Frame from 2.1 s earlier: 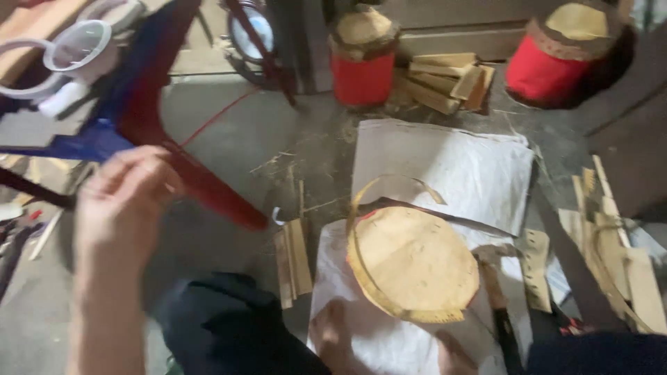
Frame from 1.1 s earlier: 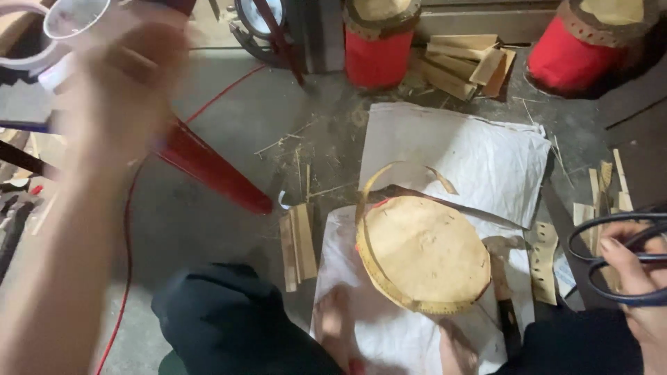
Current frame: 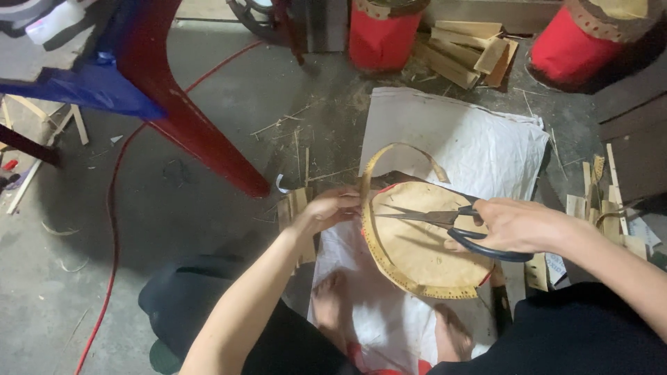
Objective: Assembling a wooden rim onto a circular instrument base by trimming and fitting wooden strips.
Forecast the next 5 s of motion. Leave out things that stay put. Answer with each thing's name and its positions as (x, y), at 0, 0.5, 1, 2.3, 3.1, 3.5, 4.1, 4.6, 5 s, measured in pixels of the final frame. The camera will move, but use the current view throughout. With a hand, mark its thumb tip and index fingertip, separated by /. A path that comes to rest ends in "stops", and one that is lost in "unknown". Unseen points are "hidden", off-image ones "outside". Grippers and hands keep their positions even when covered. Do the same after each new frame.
black-handled scissors: (448, 220) (430, 212) (429, 202) (402, 201) (403, 201) (405, 202) (435, 176) (552, 211) (538, 268)
curved patterned wooden strip: (389, 147) (385, 142) (380, 137) (377, 133) (376, 133) (378, 132) (345, 127) (343, 150) (343, 150)
left hand: (362, 201)/(367, 195) (362, 201)/(364, 191) (363, 202)/(369, 192) (360, 202)/(358, 190) (362, 202)/(359, 190) (362, 202)/(360, 191) (340, 177)/(343, 173) (365, 214)/(366, 202) (375, 221)/(372, 205)
right hand: (443, 245)/(482, 231) (422, 234)/(463, 220) (426, 222)/(474, 213) (404, 221)/(438, 199) (411, 219)/(442, 201) (417, 223)/(445, 202) (429, 196)/(464, 186) (543, 230)/(579, 225) (543, 276)/(558, 281)

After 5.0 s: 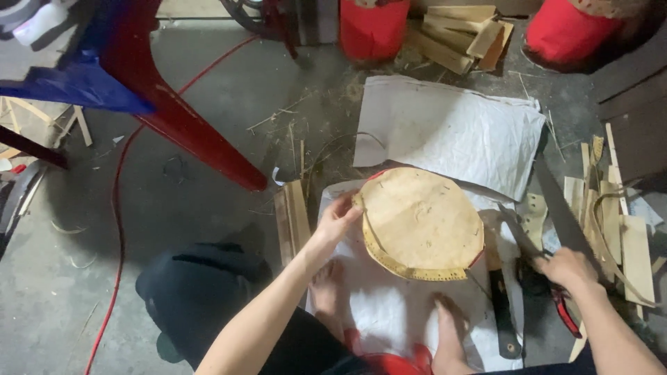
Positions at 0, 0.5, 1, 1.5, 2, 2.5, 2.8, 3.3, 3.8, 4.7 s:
left hand: (362, 207)/(360, 192) (361, 207)/(359, 191) (351, 201)/(353, 198) (354, 203)/(350, 204) (364, 213)/(355, 199) (365, 213)/(354, 198) (370, 235)/(352, 205) (374, 239)/(351, 203) (378, 239)/(355, 205) (381, 251)/(352, 212)
right hand: (536, 258)/(552, 263) (381, 249)/(373, 226) (363, 249)/(362, 219) (363, 247)/(362, 218) (374, 250)/(376, 224) (377, 254)/(386, 233) (377, 255)/(392, 237) (403, 272)/(408, 258) (394, 266)/(406, 260) (398, 268)/(387, 256)

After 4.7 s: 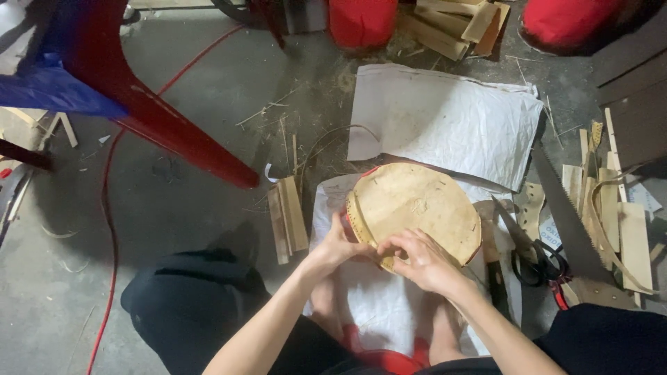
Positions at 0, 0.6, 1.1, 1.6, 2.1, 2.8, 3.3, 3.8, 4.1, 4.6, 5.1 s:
left hand: (376, 251)/(347, 210) (382, 252)/(350, 210) (379, 250)/(351, 217) (373, 249)/(347, 220) (375, 249)/(348, 217) (380, 249)/(351, 217) (358, 219)/(340, 201) (363, 219)/(351, 204) (363, 217)/(350, 203) (366, 248)/(348, 218) (368, 251)/(350, 227)
right hand: (395, 266)/(383, 255) (376, 256)/(389, 252) (407, 244)/(406, 237) (456, 258)/(453, 255) (456, 274)/(463, 270) (350, 213)/(361, 204) (448, 180)/(452, 173) (393, 232)/(407, 207) (375, 254)/(388, 227) (376, 255)/(392, 234) (375, 255)/(391, 236)

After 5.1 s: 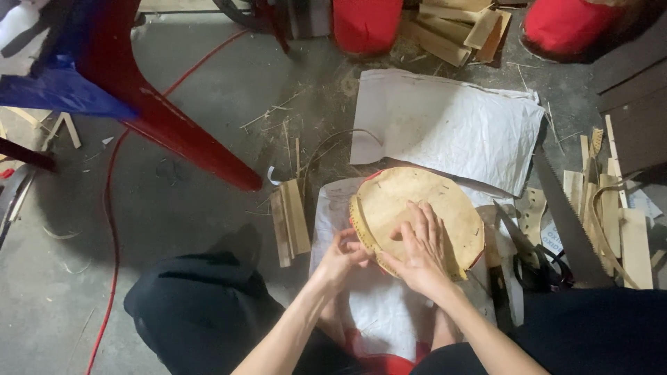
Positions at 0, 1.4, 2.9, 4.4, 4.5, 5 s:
left hand: (372, 254)/(353, 230) (373, 246)/(375, 255) (376, 244)/(370, 252) (373, 244)/(362, 248) stops
right hand: (380, 258)/(396, 239) (382, 254)/(396, 244) (381, 259)/(396, 242) (442, 264)/(440, 257) (427, 264)/(426, 258) (379, 259)/(379, 251)

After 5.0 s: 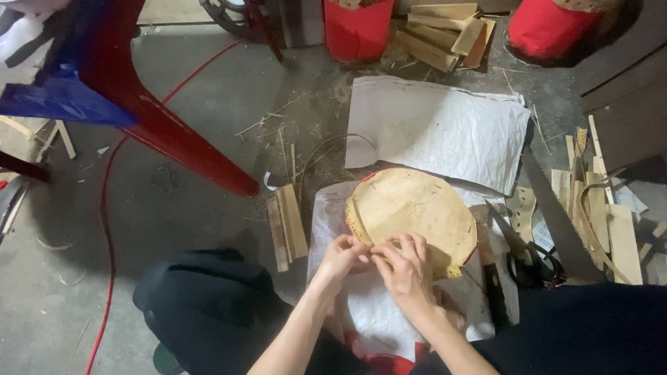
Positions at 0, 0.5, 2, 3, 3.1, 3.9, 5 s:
left hand: (368, 245)/(361, 247) (359, 240)/(357, 244) (360, 236)/(355, 243) (345, 227)/(336, 216) (323, 212)/(319, 202) (283, 147)/(285, 139) (359, 188)/(368, 180)
right hand: (376, 258)/(375, 250) (377, 254)/(375, 251) (390, 253)/(382, 248) (384, 260)/(376, 249) (383, 259)/(378, 251) (510, 225)/(508, 214) (477, 219)/(479, 226)

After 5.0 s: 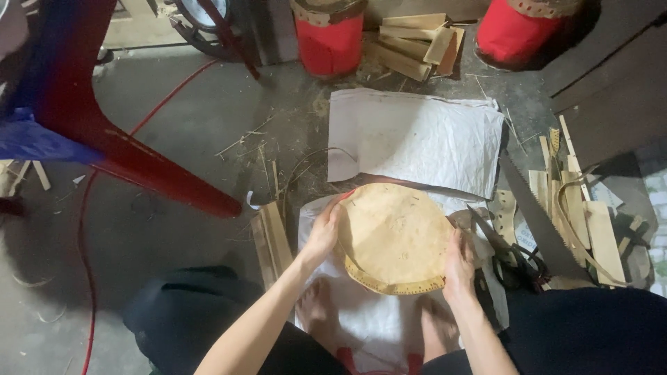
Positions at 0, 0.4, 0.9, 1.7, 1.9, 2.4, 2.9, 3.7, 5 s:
curved patterned wooden strip: (304, 158) (308, 155) (304, 160) (298, 173) (350, 47) (400, 155) (393, 157) (398, 162) (389, 171)
left hand: (338, 206)/(347, 196) (294, 179)/(297, 181) (279, 212)/(275, 219) (275, 166)/(276, 172) (301, 171)/(303, 176) (334, 219)/(335, 209) (325, 209)/(325, 210) (335, 209)/(330, 209) (332, 205)/(331, 204)
right hand: (455, 230)/(459, 235) (463, 225)/(452, 220) (464, 226)/(451, 219) (489, 222)/(481, 216) (486, 185)/(473, 177) (391, 156)/(379, 155) (377, 170)/(373, 170) (374, 177)/(381, 179) (349, 197)/(350, 192)

